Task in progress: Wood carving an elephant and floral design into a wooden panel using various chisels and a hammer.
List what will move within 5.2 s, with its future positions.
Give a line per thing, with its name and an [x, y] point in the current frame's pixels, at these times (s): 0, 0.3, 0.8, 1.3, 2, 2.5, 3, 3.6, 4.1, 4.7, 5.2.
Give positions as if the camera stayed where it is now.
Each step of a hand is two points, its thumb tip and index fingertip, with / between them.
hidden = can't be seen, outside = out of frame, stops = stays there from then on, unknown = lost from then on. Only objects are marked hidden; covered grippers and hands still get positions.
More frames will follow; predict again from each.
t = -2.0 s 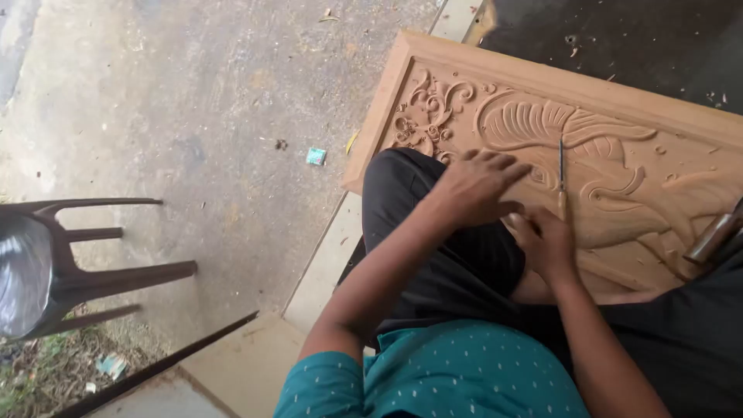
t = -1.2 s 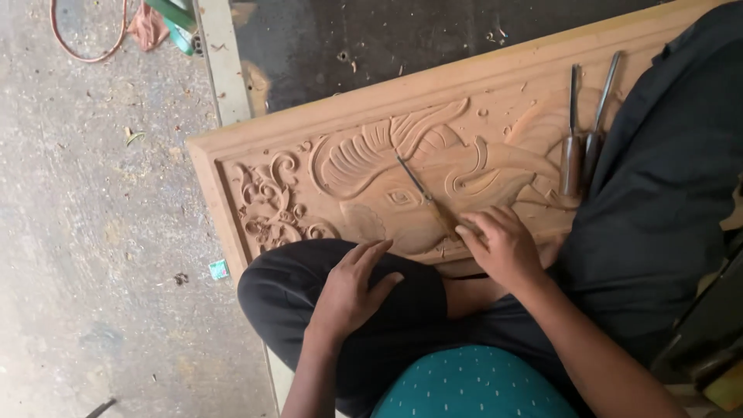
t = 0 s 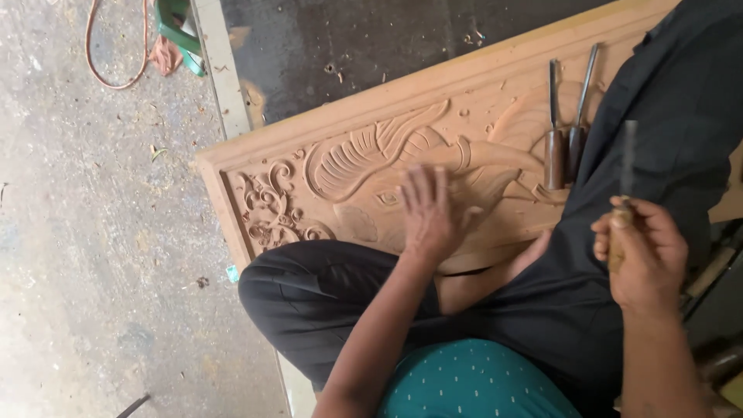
thin chisel with light wooden handle: [623, 203] [602, 192] [633, 202] outside outside outside outside outside outside hidden hidden
left hand: [475, 211]/[437, 167] [460, 263]/[459, 223] [470, 259]/[470, 232] [438, 228]/[422, 192] [441, 228]/[425, 192] [446, 227]/[434, 186] [443, 230]/[430, 194] [446, 235]/[430, 199] [450, 233]/[428, 196] [454, 237]/[438, 195] [453, 253]/[439, 214]
right hand: [617, 214]/[614, 204] [595, 206]/[596, 195] [629, 210]/[617, 197] outside [676, 278]/[699, 274] [652, 301]/[660, 308] [674, 301]/[681, 299] [717, 291]/[735, 288] [693, 316]/[707, 309] [682, 312]/[689, 323] [723, 256]/[736, 255]

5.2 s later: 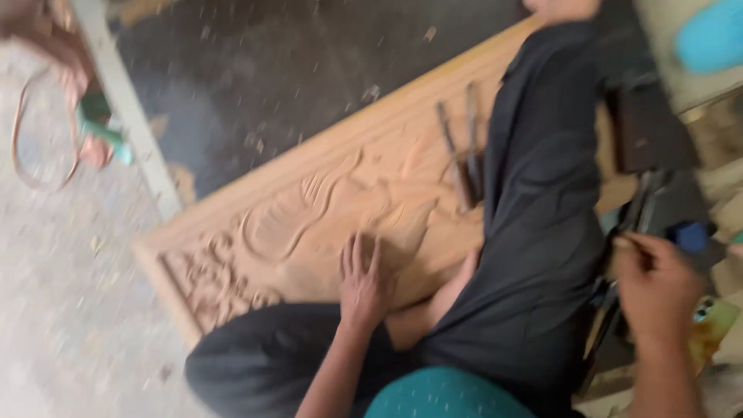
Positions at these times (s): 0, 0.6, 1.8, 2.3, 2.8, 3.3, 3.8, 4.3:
narrow gouge with dark handle: [474, 151] [496, 141] [401, 248] [400, 252] [399, 250] [393, 249] [383, 256] [415, 240]
left hand: [397, 274]/[377, 238] [385, 273]/[381, 239] [376, 244]/[395, 175] [374, 247]/[392, 177] [374, 244]/[390, 176] [369, 246]/[389, 177] [361, 249]/[386, 179] [346, 185]/[363, 165]
right hand: [623, 244]/[634, 242] [497, 147]/[495, 135] [392, 250]/[375, 252] [392, 251]/[375, 249] [389, 252]/[372, 249] [385, 253]/[368, 249] [377, 258]/[360, 257] [419, 240]/[405, 238]

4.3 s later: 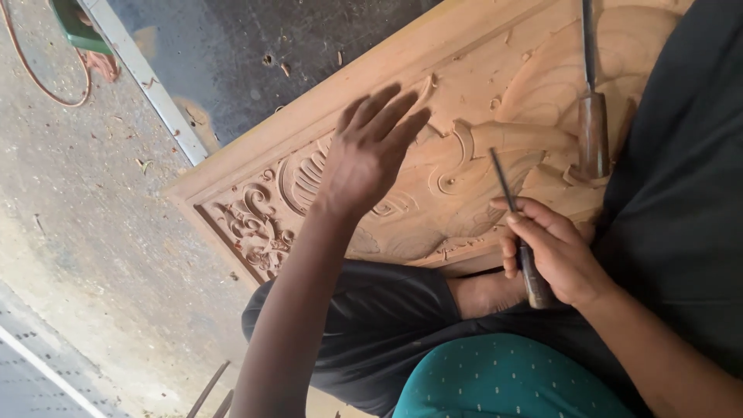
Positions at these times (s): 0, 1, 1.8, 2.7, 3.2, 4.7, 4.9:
narrow gouge with dark handle: [519, 231] [491, 137] [483, 138] [469, 132] [463, 129] [438, 128] [439, 126]
left hand: [406, 135]/[431, 105] [441, 172]/[460, 161] [433, 165]/[461, 150] [440, 176]/[456, 145] [438, 180]/[449, 142] [436, 174]/[435, 148] [434, 175]/[429, 140]
right hand: [518, 210]/[495, 203] [513, 118]/[521, 76] [478, 52]/[487, 80] [451, 11]/[462, 59] [434, 20]/[444, 57] [358, 50]/[404, 76] [354, 63]/[410, 77]

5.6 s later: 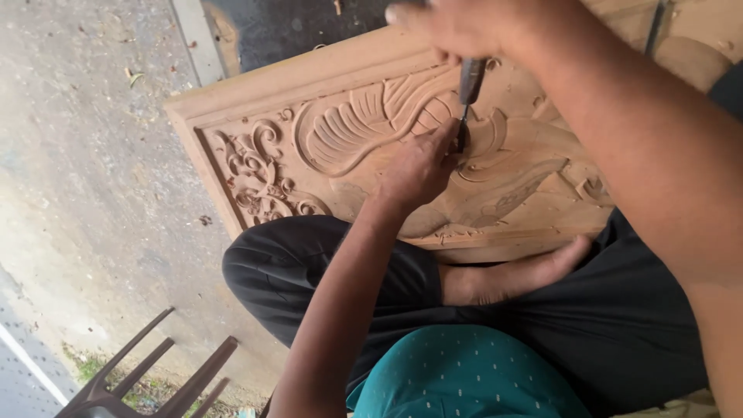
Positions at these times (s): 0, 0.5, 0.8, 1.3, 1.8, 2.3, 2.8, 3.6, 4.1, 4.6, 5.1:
narrow gouge with dark handle: [467, 104] [459, 109] [462, 106] [458, 105] [451, 102] [442, 107] [380, 148] [476, 228] [596, 258] outside outside
left hand: [457, 158]/[454, 121] [458, 159]/[457, 134] [459, 157]/[456, 138] [461, 159]/[458, 134] [463, 151]/[459, 134] [462, 155]/[454, 128] [438, 173]/[432, 162] [478, 223]/[471, 197] [399, 183]/[406, 168] [541, 196]/[544, 143] [484, 256]/[480, 224]
right hand: [400, 16]/[447, 45] [372, 17]/[416, 48] [383, 28]/[430, 45] [380, 34]/[430, 55] [358, 12]/[413, 49] [344, 40]/[402, 29] [510, 171]/[513, 162] [536, 216]/[515, 215] [583, 272]/[554, 259] outside outside

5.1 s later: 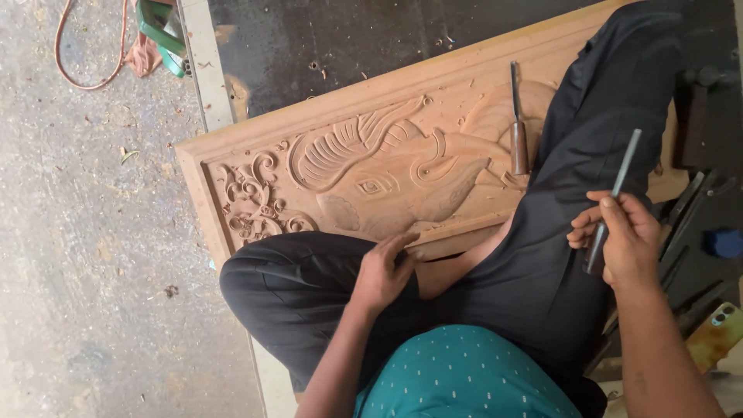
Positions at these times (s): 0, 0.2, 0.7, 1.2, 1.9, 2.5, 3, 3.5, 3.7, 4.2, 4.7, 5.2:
narrow gouge with dark handle: [612, 206] [612, 201] [614, 202] [617, 209] [617, 204] [679, 226] [690, 260] [683, 264] [685, 264] hidden hidden hidden
left hand: [418, 257]/[415, 234] [408, 290]/[414, 272] [271, 248]/[302, 209] [230, 291]/[220, 281] [249, 275]/[234, 256] [278, 257]/[252, 247] [297, 253]/[278, 240] unknown
right hand: [609, 196]/[593, 197] [608, 193]/[592, 195] [610, 195]/[595, 195] [609, 205]/[594, 205] [619, 199]/[595, 203] [677, 224]/[657, 208] [693, 265]/[706, 258] [687, 269]/[713, 254] [685, 269]/[715, 252] [666, 244]/[672, 244] [657, 232]/[653, 228] [581, 206]/[580, 201]

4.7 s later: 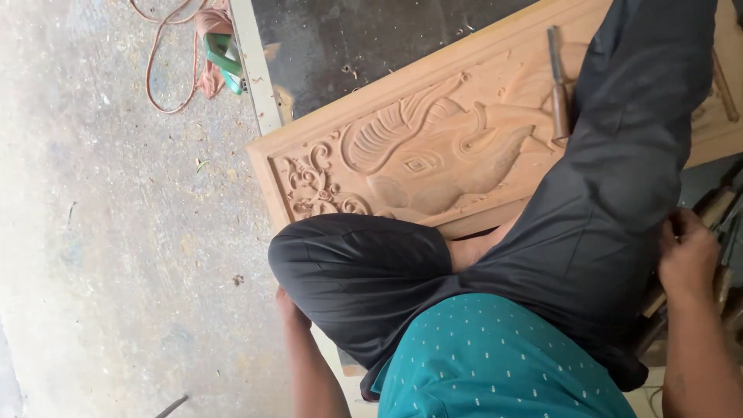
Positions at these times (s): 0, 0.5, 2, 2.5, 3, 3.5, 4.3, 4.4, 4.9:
wide flat chisel with pale wooden handle: [728, 193] [728, 193] [728, 193] [728, 193] [718, 178] [566, 164] [441, 216] [439, 218] [434, 219]
left hand: [293, 276]/[298, 269] [262, 221]/[256, 211] [410, 215]/[403, 180] [406, 202]/[387, 169] [419, 226]/[404, 195] [430, 209]/[431, 203] [426, 199]/[428, 208] stops
right hand: [669, 222]/[666, 218] [566, 199]/[565, 194] [465, 172]/[464, 167] outside/[740, 211] [685, 198]/[702, 197] [560, 192]/[560, 183] [436, 222]/[428, 227] stops

